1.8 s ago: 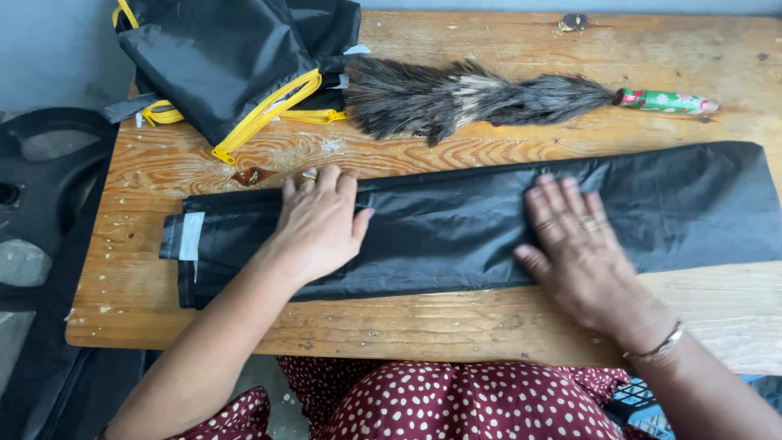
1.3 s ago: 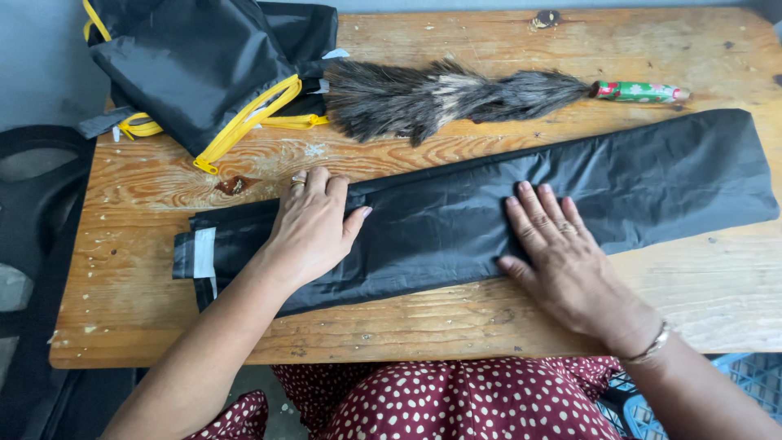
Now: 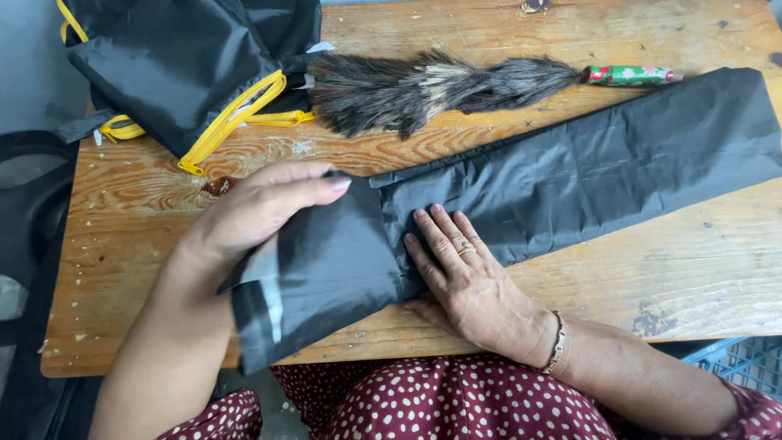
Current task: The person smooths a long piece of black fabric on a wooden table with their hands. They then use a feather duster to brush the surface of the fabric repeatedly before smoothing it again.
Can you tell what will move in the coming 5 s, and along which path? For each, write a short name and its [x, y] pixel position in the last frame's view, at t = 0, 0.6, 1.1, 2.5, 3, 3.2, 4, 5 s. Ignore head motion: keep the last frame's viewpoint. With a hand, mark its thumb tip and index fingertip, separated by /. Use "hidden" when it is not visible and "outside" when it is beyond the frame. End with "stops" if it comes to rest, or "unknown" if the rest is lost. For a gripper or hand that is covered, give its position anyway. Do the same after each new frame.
long folded black fabric: [489, 208] [495, 195] [498, 209] [484, 190] stops
feather duster with green handle: [489, 87] [489, 87] [489, 87] [489, 87] [489, 87] [486, 89] [536, 175] [592, 190]
left hand: [346, 185]/[359, 193] [274, 209]/[276, 189] [409, 216]/[370, 173] [408, 196]/[390, 151] [444, 284]/[420, 245] [434, 230]/[414, 168] [437, 244]/[403, 168] [440, 245]/[404, 169]
right hand: [404, 306]/[407, 238] [466, 235]/[475, 174] [557, 164]/[535, 128] [559, 151]/[592, 134] [532, 167]/[540, 163] [504, 95]/[497, 42] [555, 185]/[521, 142] [613, 211]/[591, 165]

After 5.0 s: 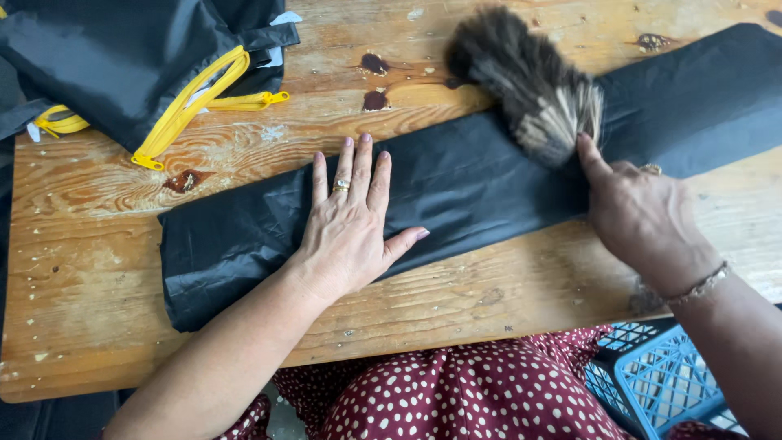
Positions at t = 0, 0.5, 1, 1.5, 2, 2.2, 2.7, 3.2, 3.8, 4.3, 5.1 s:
feather duster with green handle: [584, 165] [539, 177] [591, 160] [492, 217] [488, 213] [526, 191] [497, 211] [666, 178] [549, 188] [448, 212] [457, 205]
left hand: [427, 231]/[384, 151] [417, 164]/[401, 115] [444, 169]/[421, 101] [461, 193]/[432, 108] [444, 184]/[419, 115] [448, 178]/[418, 112] [449, 189]/[425, 116] [458, 182]/[433, 113] [451, 166]/[419, 83] [453, 170]/[419, 76] [452, 174]/[420, 80]
right hand: [606, 185]/[582, 138] [553, 195]/[520, 141] [599, 181]/[576, 138] [507, 230]/[480, 183] [491, 213]/[486, 191] [532, 200]/[519, 155] [508, 222]/[491, 171] [666, 168]/[660, 164] [545, 170]/[547, 183] [443, 226]/[429, 215] [447, 206]/[447, 206]

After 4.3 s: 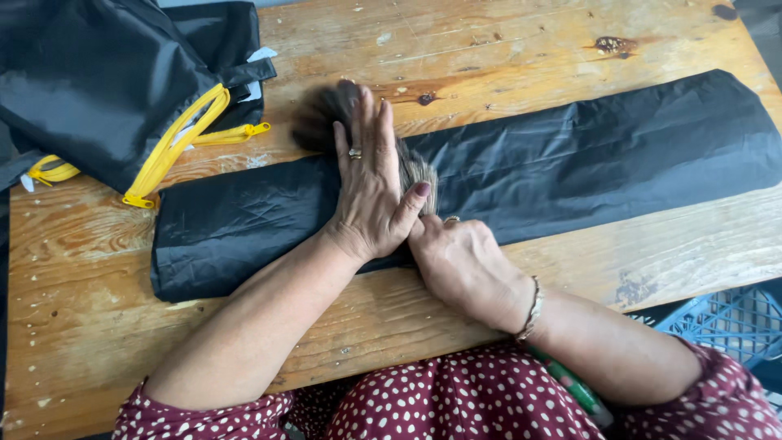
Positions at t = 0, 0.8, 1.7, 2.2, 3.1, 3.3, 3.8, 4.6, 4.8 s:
long folded black fabric: [455, 187] [455, 187] [455, 187] [455, 187] [455, 187] [455, 187] [484, 193] [542, 153] [538, 186]
feather duster with green handle: [428, 226] [435, 219] [558, 183] [423, 223] [542, 179] [607, 165] [594, 159] [649, 145] [641, 153]
left hand: [426, 186]/[386, 102] [425, 191]/[387, 105] [422, 184]/[380, 103] [419, 193]/[375, 102] [423, 181]/[383, 104] [431, 170]/[395, 120] [419, 193]/[383, 151] [419, 192]/[424, 198] [406, 256]/[431, 236]
right hand: [426, 240]/[412, 230] [428, 220]/[428, 219] [556, 178]/[553, 158] [415, 235]/[408, 220] [540, 173]/[539, 157] [603, 152]/[602, 139] [592, 159]/[589, 152] [660, 141]/[696, 86] [647, 160]/[677, 104]

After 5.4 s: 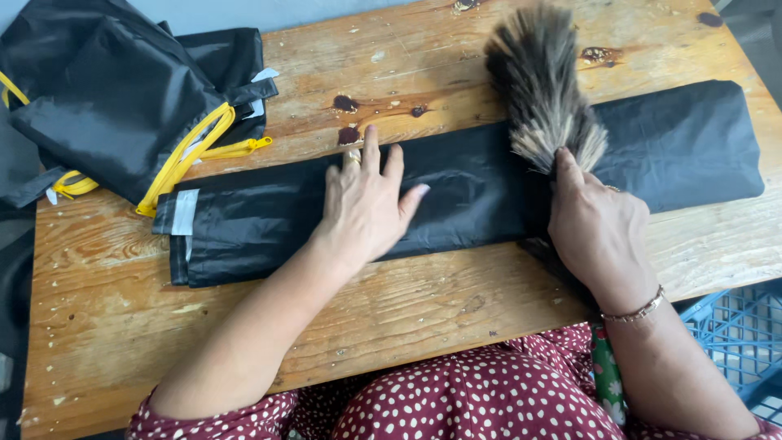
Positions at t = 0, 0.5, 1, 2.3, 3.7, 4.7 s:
long folded black fabric: [462, 189] [435, 192] [435, 192] [435, 192] [417, 201] [358, 218]
feather duster with green handle: [566, 183] [448, 207] [510, 186] [550, 170] [604, 156] [505, 216]
left hand: [425, 186]/[395, 146] [391, 178]/[374, 160] [385, 177]/[373, 159] [441, 212]/[403, 156] [423, 205]/[397, 149] [387, 227]/[361, 183]
right hand: [560, 183]/[562, 151] [451, 228]/[430, 186] [510, 187]/[502, 156] [549, 168]/[549, 136] [602, 146]/[598, 147] [508, 227]/[491, 182]

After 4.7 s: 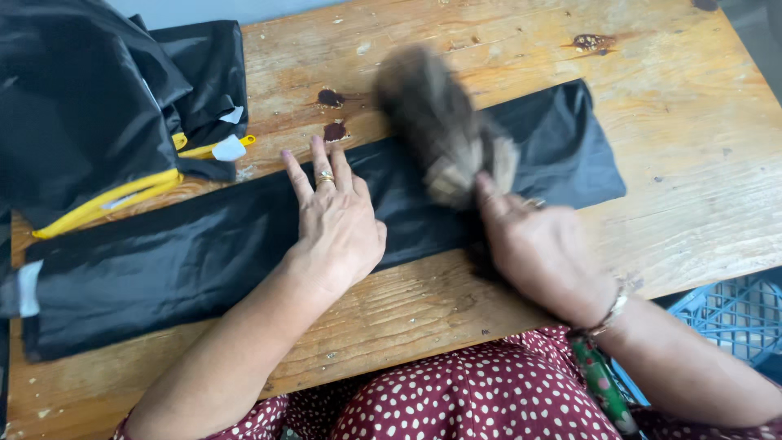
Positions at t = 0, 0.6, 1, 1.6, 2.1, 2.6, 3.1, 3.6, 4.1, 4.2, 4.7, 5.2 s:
long folded black fabric: [342, 216] [329, 232] stops
feather duster with green handle: [495, 210] [613, 150] [527, 202] [519, 204] [515, 203] [498, 212] [513, 194] [588, 156] [474, 200] [513, 165] [430, 198] [486, 167]
left hand: [375, 223]/[348, 178] [427, 206]/[409, 146] [447, 223]/[427, 160] [435, 206]/[408, 149] [437, 205]/[411, 148] [437, 207]/[411, 149] [435, 208]/[410, 147] [433, 208]/[409, 151] [429, 213]/[399, 150] [425, 209]/[397, 149] [387, 172]/[344, 126] [399, 173]/[352, 124]
right hand: [499, 222]/[480, 175] [609, 141]/[610, 114] [533, 203]/[517, 170] [528, 205]/[509, 170] [518, 200]/[503, 168] [508, 219]/[485, 180] [516, 190]/[508, 155] [589, 139]/[594, 111] [478, 207]/[457, 172] [506, 155]/[494, 127] [416, 205]/[414, 195] [481, 156]/[475, 129]

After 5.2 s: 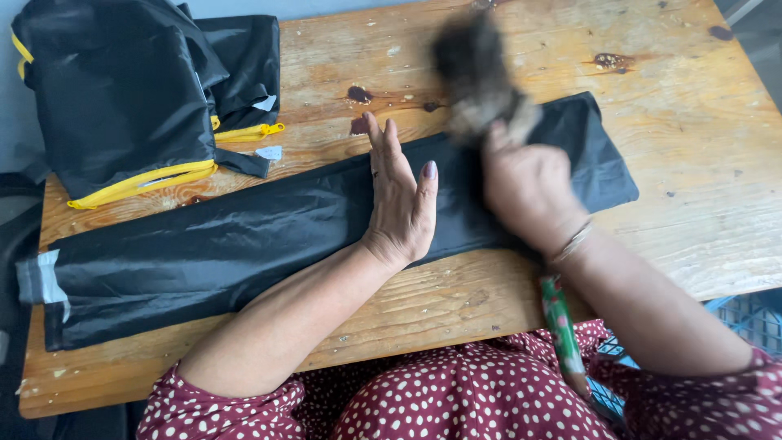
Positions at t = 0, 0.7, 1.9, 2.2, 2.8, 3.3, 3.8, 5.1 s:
long folded black fabric: [351, 218] [351, 218] [351, 218] [351, 218] [351, 218] [351, 218] [351, 218] [421, 204]
feather duster with green handle: [507, 171] [470, 174] [565, 128] [457, 191] [476, 177] [539, 134] [526, 148] [481, 178]
left hand: [429, 167]/[387, 118] [435, 171]/[391, 122] [438, 169]/[394, 121] [441, 171]/[396, 119] [441, 173]/[394, 120] [439, 172]/[394, 122] [452, 191]/[419, 142] [368, 180]/[331, 167]
right hand: [503, 160]/[499, 135] [466, 159]/[453, 128] [567, 110]/[566, 117] [439, 188]/[438, 182] [471, 174]/[460, 129] [538, 122]/[537, 104] [526, 134]/[518, 104] [479, 162]/[468, 144]

